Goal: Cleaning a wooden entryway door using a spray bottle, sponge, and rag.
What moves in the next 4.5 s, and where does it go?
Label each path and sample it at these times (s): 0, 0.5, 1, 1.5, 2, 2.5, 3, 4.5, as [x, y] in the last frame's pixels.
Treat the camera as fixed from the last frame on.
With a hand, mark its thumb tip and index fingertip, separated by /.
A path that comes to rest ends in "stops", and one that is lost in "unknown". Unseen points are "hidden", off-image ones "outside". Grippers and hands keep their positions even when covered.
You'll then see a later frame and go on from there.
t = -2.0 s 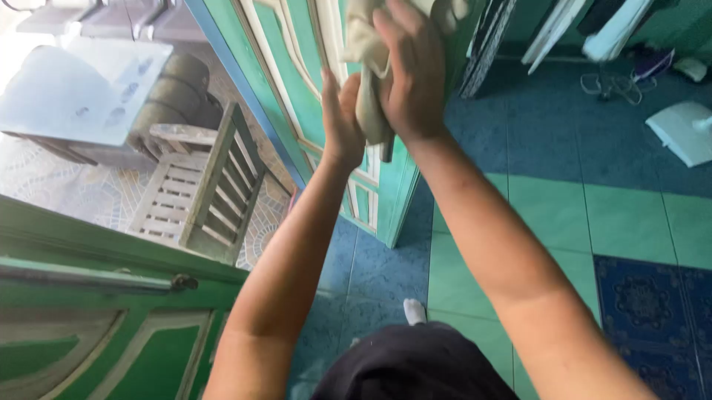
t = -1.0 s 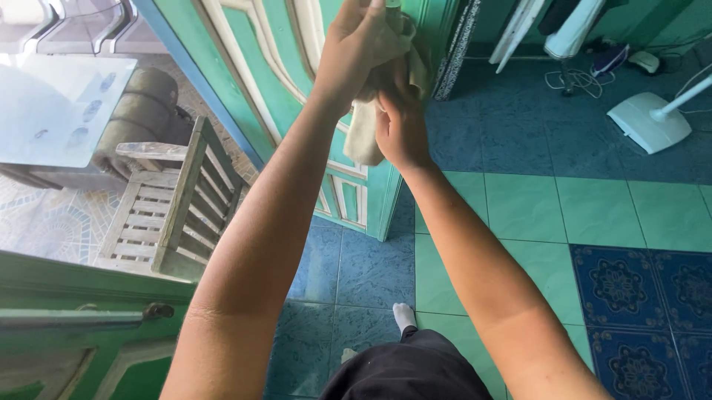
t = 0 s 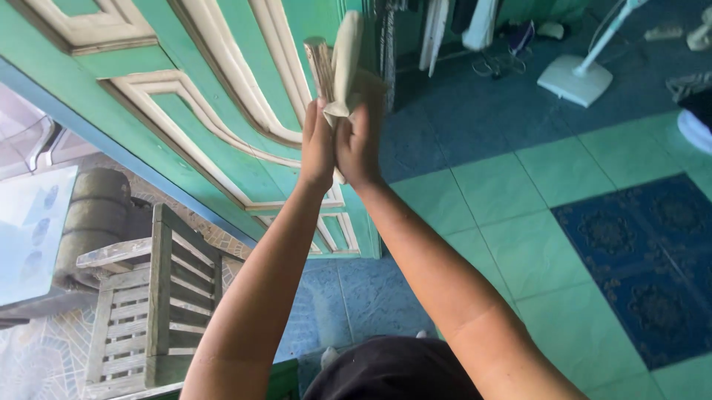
beige cleaning rag: [346, 72] [343, 83] [353, 98] [356, 107] [332, 102] [359, 146] [359, 175] [305, 150]
left hand: [318, 105]/[334, 95] [313, 109]/[327, 98] [323, 152]/[326, 130] [335, 137]/[331, 123] [319, 122]/[329, 110] [319, 177]/[310, 161] [331, 181]/[336, 178] [307, 160]/[311, 152]
right hand: [336, 110]/[343, 79] [332, 119]/[333, 98] [355, 134]/[365, 119] [365, 133]/[374, 107] [331, 110]/[341, 84] [357, 169]/[360, 159] [349, 183]/[352, 176] [333, 161]/[341, 153]

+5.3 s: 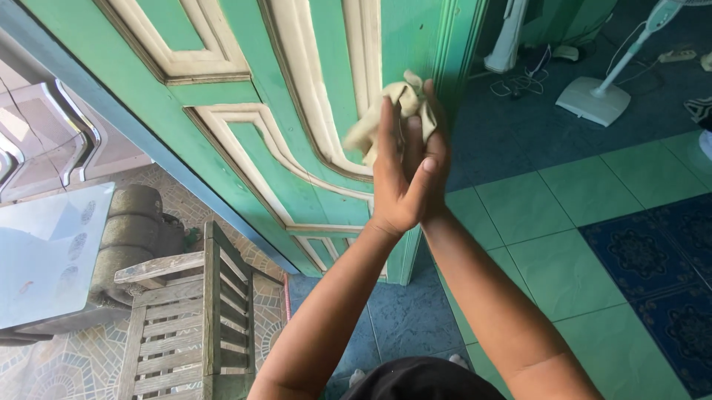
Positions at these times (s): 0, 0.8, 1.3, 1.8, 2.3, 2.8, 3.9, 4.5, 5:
beige cleaning rag: [395, 111] [400, 183] [364, 201] [280, 166] [287, 158] [322, 206] [346, 267] [370, 353] outside
left hand: [433, 164]/[383, 105] [428, 221]/[396, 183] [373, 223]/[347, 195] [309, 177]/[290, 155] [314, 172]/[296, 150] [316, 206]/[311, 202] [325, 273]/[315, 272] [362, 394]/outside outside
right hand: [431, 127]/[428, 94] [423, 189]/[422, 163] [391, 207]/[384, 195] [313, 173]/[307, 161] [324, 169]/[319, 153] [333, 201]/[329, 190] [359, 263]/[344, 249] [381, 315]/[376, 314] outside

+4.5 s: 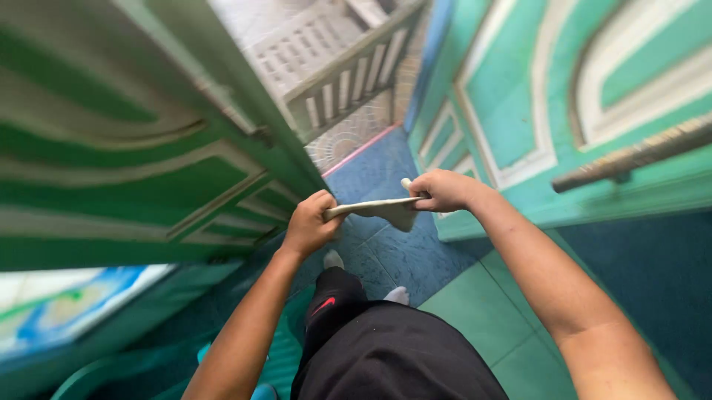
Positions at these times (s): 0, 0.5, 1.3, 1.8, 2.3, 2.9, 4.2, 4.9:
beige cleaning rag: [380, 209] [253, 263] [164, 353] [198, 382] outside outside [276, 395] [276, 395]
blue spray bottle: hidden outside outside outside outside outside outside [262, 377]
yellow sponge: hidden [240, 358] [240, 358] [240, 358] [240, 358] [240, 358] [243, 359] [248, 329]
left hand: [347, 214]/[329, 216] [145, 339]/[142, 336] outside outside outside outside outside [232, 388]/[214, 383]
right hand: [417, 208]/[416, 203] [244, 248]/[247, 240] outside outside outside [240, 385]/[238, 377] [239, 370]/[219, 362] [235, 339]/[226, 332]

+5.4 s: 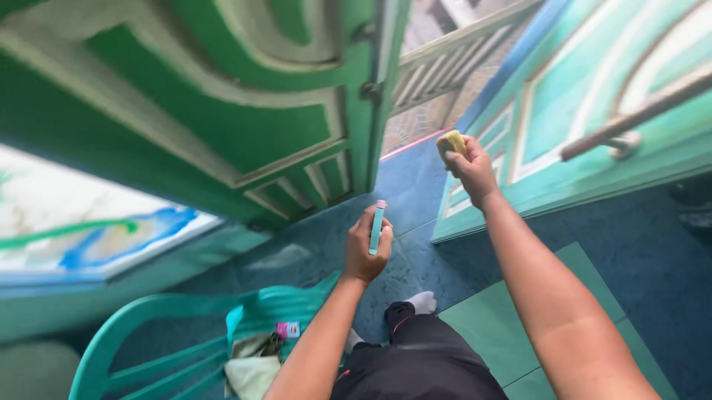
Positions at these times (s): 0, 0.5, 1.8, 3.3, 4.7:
blue spray bottle: [377, 233] [474, 185] [531, 117] [534, 80] [548, 80]
yellow sponge: [452, 146] [516, 147] outside [622, 70] outside
left hand: [384, 226]/[382, 204] [514, 169]/[526, 149] [585, 82]/[614, 64] [566, 54]/[585, 43] [573, 54]/[579, 55]
right hand: [448, 153]/[448, 140] [514, 151]/[515, 135] outside [612, 76]/[636, 72] [655, 13]/[654, 11]

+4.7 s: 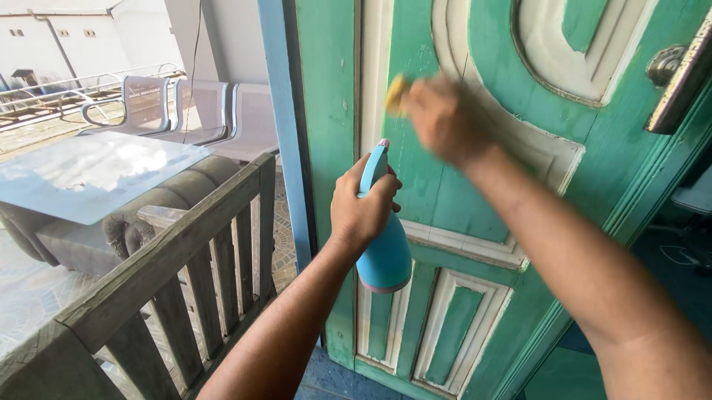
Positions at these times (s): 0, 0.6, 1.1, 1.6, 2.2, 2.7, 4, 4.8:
blue spray bottle: [382, 233] [371, 239] [371, 205] [354, 176] [353, 170] [347, 160] [327, 225] [330, 243]
yellow sponge: [397, 96] [381, 138] [391, 88] outside [368, 88] hidden [355, 144] [354, 160]
left hand: [390, 179]/[394, 179] [373, 188]/[381, 183] [380, 149]/[383, 149] [370, 113]/[373, 115] [364, 100]/[366, 99] [360, 86]/[364, 89] [334, 169]/[340, 165] [331, 190]/[340, 188]
right hand: [410, 105]/[407, 106] [398, 152]/[394, 152] [409, 105]/[399, 106] [412, 2]/[411, 6] [384, 93]/[387, 99] unknown

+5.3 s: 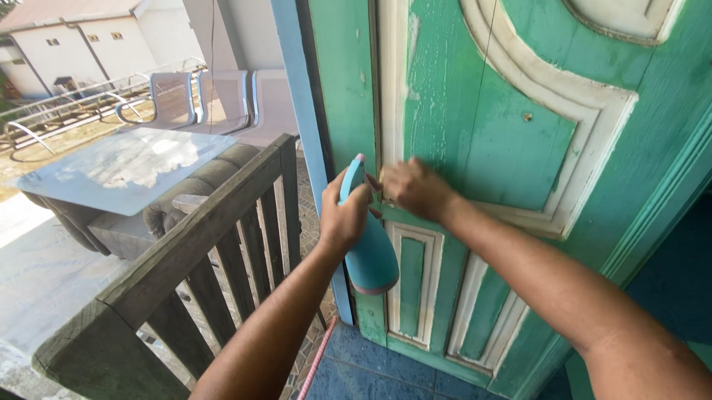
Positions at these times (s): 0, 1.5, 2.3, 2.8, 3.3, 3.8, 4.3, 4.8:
blue spray bottle: [368, 239] [398, 145] [398, 136] [418, 177] [409, 209] [406, 224] [430, 224] [462, 223]
yellow sponge: [384, 183] [413, 41] [417, 106] [437, 103] [418, 109] [436, 107] [500, 115] [471, 91]
left hand: [365, 186]/[375, 179] [405, 71]/[414, 63] [399, 62]/[409, 57] [426, 116]/[432, 88] [411, 161]/[418, 146] [406, 179]/[414, 172] [434, 178]/[442, 174] [467, 178]/[473, 173]
right hand: [394, 180]/[392, 177] [425, 57]/[427, 57] [434, 105]/[433, 105] [455, 109]/[449, 108] [438, 126]/[429, 121] [449, 125]/[443, 119] [502, 141]/[504, 135] [492, 102]/[488, 98]

